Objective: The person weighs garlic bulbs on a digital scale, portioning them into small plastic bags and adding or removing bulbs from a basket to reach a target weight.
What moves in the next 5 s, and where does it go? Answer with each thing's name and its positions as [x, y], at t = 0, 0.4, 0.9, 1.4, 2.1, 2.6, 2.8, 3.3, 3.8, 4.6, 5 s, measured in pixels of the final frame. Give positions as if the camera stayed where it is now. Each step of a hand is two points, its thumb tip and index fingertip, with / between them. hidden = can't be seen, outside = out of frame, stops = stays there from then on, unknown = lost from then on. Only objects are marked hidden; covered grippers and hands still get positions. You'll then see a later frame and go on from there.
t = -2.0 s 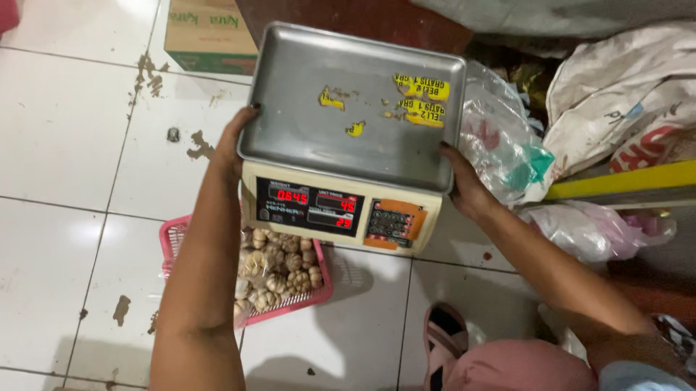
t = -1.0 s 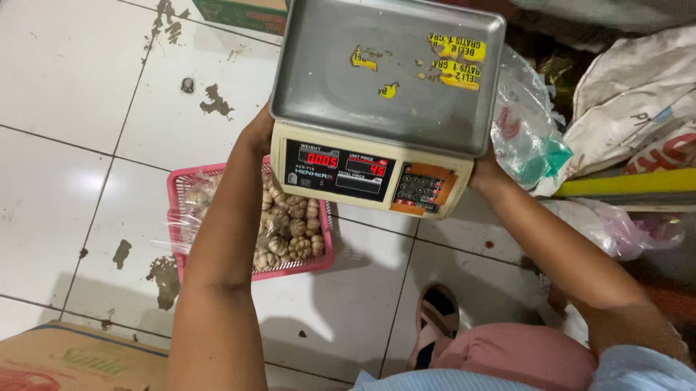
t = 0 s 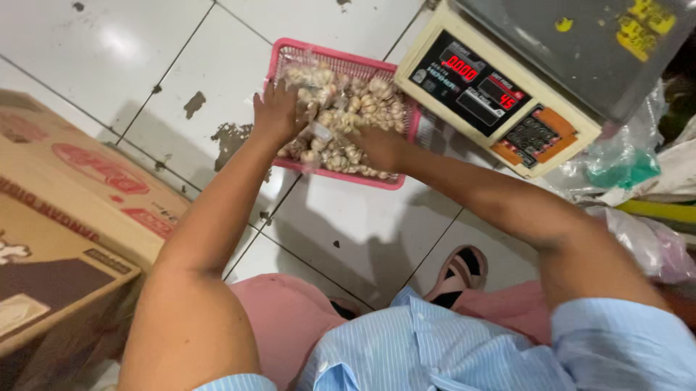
small clear plastic bag: hidden hidden [343, 118] [438, 115] [444, 111] [403, 83] [376, 93] [342, 128] [347, 133] [344, 145] [330, 147]
large garlic bulb: hidden hidden hidden hidden hidden hidden hidden hidden hidden [374, 139] [353, 122]
left hand: [303, 122]/[296, 94] [287, 136]/[282, 103] [346, 110]/[342, 108] [397, 92]/[389, 101] [375, 91]/[376, 98] [415, 111]/[392, 78] [389, 105]/[394, 99] [336, 132]/[337, 120] [338, 122]/[341, 124] [353, 113]/[354, 109] [330, 126]/[330, 126]
right hand: [364, 162]/[346, 132] [350, 145]/[351, 116] [345, 129]/[334, 86] [490, 134]/[493, 128] [507, 122]/[501, 117] [414, 100]/[418, 105] [385, 78]/[377, 91] [357, 134]/[359, 132] [377, 184]/[370, 150] [367, 125]/[355, 112] [349, 134]/[340, 123]

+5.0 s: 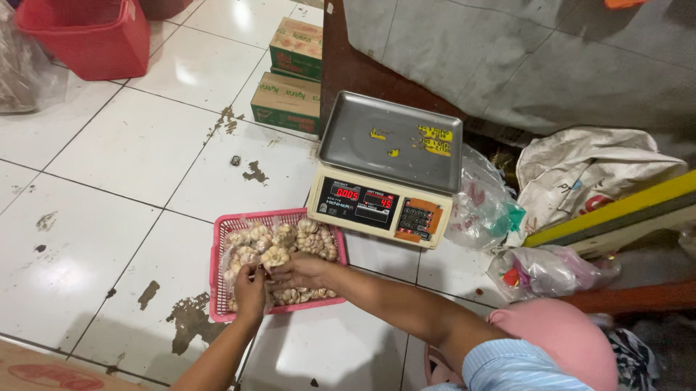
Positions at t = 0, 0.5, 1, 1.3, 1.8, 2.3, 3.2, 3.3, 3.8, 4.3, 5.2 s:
small clear plastic bag: [264, 285] [270, 277] [278, 252] [269, 265] [273, 277] [282, 267] [331, 240] [332, 239] [353, 245] [359, 229] [364, 156]
large garlic bulb: [275, 257] [282, 255] hidden hidden hidden hidden hidden hidden [352, 250] [350, 208] [348, 148]
pinkish garlic bulb: hidden hidden hidden hidden hidden [310, 278] [347, 217] [349, 215] [377, 215] [370, 192] [362, 164]
left hand: [260, 268]/[260, 267] [256, 264]/[263, 267] [251, 249]/[260, 247] [252, 257]/[259, 260] [267, 267]/[269, 265] [278, 256]/[278, 257] [316, 208]/[315, 206] [321, 203]/[320, 199] [344, 210]/[343, 205] [350, 210]/[347, 208] [336, 206]/[336, 208]
right hand: [274, 268]/[265, 263] [278, 264]/[280, 256] [289, 241]/[285, 237] [328, 284]/[321, 273] [325, 277]/[322, 272] [318, 289]/[298, 276] [347, 223]/[341, 206] [346, 226]/[345, 211] [375, 228]/[363, 204] [376, 228]/[367, 205] [402, 177]/[400, 174]

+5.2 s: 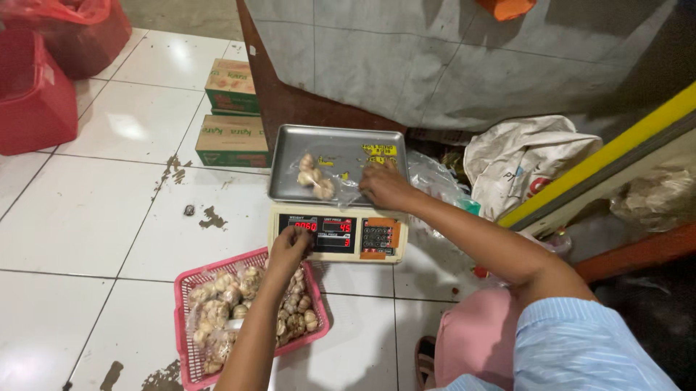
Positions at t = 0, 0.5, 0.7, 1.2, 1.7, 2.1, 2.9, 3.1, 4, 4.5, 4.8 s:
small clear plastic bag: [324, 181] [329, 176] [329, 176] [329, 176] [334, 181] [307, 240] [195, 322] [188, 324] [210, 314] [232, 342] [239, 316]
large garlic bulb: [308, 177] [323, 181] [323, 181] [323, 181] hidden hidden hidden hidden hidden hidden hidden
pinkish garlic bulb: [324, 189] [347, 183] [347, 183] [347, 183] [357, 193] [304, 200] hidden hidden hidden hidden hidden
left hand: [308, 233]/[309, 235] [320, 256]/[310, 253] [315, 255]/[302, 248] [314, 226]/[302, 200] [358, 208]/[354, 177] [294, 224]/[287, 207] [187, 302]/[188, 303] [171, 299]/[180, 301] [204, 294]/[193, 294] [256, 287]/[249, 280] [242, 284]/[246, 293]
right hand: [367, 194]/[365, 192] [389, 225]/[379, 213] [386, 216]/[378, 206] [394, 195]/[390, 193] [358, 202]/[362, 194] [305, 200]/[295, 195] [283, 309]/[281, 302] [272, 329]/[264, 313] [286, 323]/[271, 311] [250, 301]/[249, 280] [252, 292]/[246, 283]

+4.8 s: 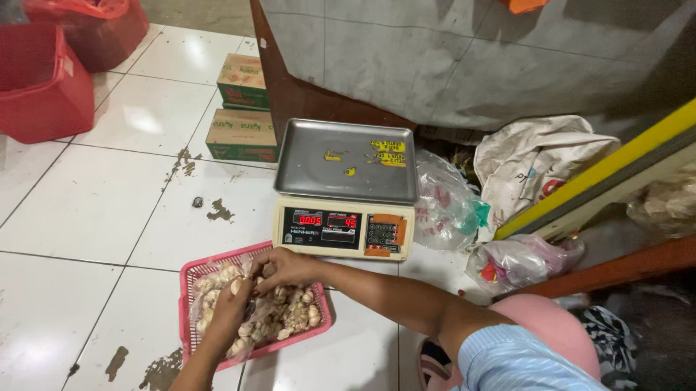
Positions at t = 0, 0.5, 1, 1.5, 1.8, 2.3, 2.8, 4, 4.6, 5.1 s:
small clear plastic bag: [246, 315] [241, 333] [262, 289] [345, 259] [360, 239] [358, 229] [354, 178] [309, 264] [204, 313] [204, 309]
small white garlic bulb: [238, 287] [244, 285] [291, 259] [346, 228] [386, 206] [363, 207] hidden hidden hidden hidden
left hand: [249, 282]/[253, 291] [251, 286]/[237, 292] [256, 265]/[252, 252] [323, 249]/[326, 248] [340, 225]/[345, 220] [348, 202]/[348, 204] [363, 173]/[353, 173] [280, 258]/[281, 246] [163, 304]/[170, 297] [186, 308]/[186, 307]
right hand: [259, 291]/[253, 281] [259, 280]/[257, 279] [262, 275]/[258, 271] [350, 242]/[348, 245] [373, 215]/[364, 212] [369, 212]/[360, 201] [371, 188]/[368, 173] [265, 241]/[268, 237] [261, 328]/[263, 330] [277, 316]/[266, 318]

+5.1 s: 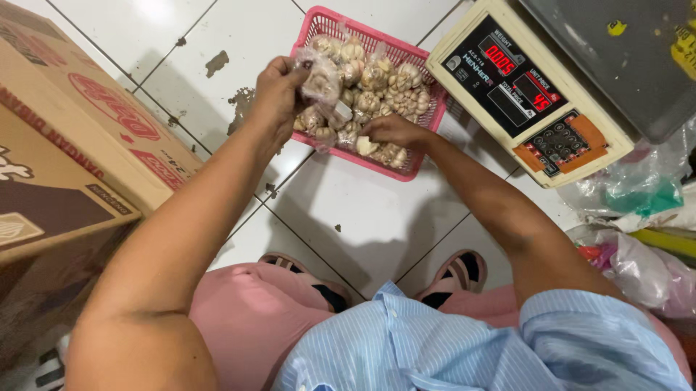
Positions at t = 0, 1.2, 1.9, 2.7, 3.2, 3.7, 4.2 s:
small clear plastic bag: [320, 85] [412, 78] [462, 68] [420, 103] [415, 125] [396, 122] [599, 35]
small garlic piece: [367, 144] hidden [482, 74] hidden hidden hidden hidden
left hand: [305, 70]/[305, 69] [380, 42]/[408, 61] [417, 47]/[443, 53] [411, 89]/[412, 86] [423, 157]/[426, 96] [375, 123]/[377, 95] [421, 98]/[421, 86]
right hand: [373, 141]/[362, 135] [431, 46]/[418, 44] [544, 71]/[521, 63] [427, 117]/[433, 89] [411, 142]/[409, 126] [410, 147]/[410, 99] outside

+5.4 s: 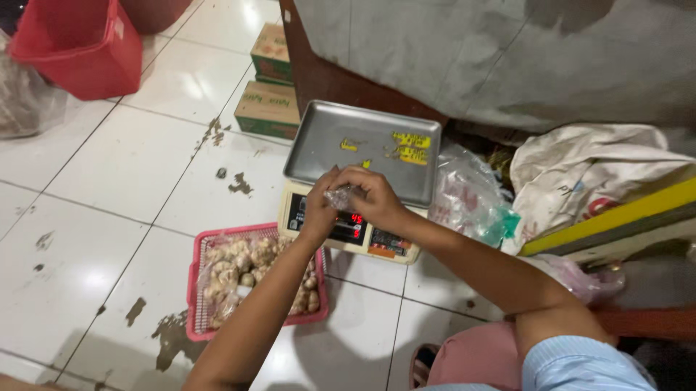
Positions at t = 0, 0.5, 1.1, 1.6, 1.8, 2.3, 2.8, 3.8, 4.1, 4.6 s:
small clear plastic bag: [341, 199] [293, 309] [265, 256] [262, 238] [267, 276] [242, 258] [244, 261] [259, 262] [257, 280] [257, 275]
left hand: [348, 198]/[345, 177] [314, 284]/[322, 274] [263, 262]/[243, 259] [238, 247]/[231, 227] [245, 274]/[247, 254] [235, 250]/[237, 248] [232, 251]/[233, 242] [253, 248]/[249, 243] [248, 255]/[248, 259] [252, 263]/[251, 258]
right hand: [355, 197]/[337, 190] [312, 290]/[290, 265] [270, 226]/[272, 235] [259, 256]/[250, 256] [269, 245]/[265, 245] [238, 245]/[238, 241] [240, 261]/[232, 249] [254, 249]/[253, 245] [253, 267]/[246, 259] [248, 265]/[240, 260]

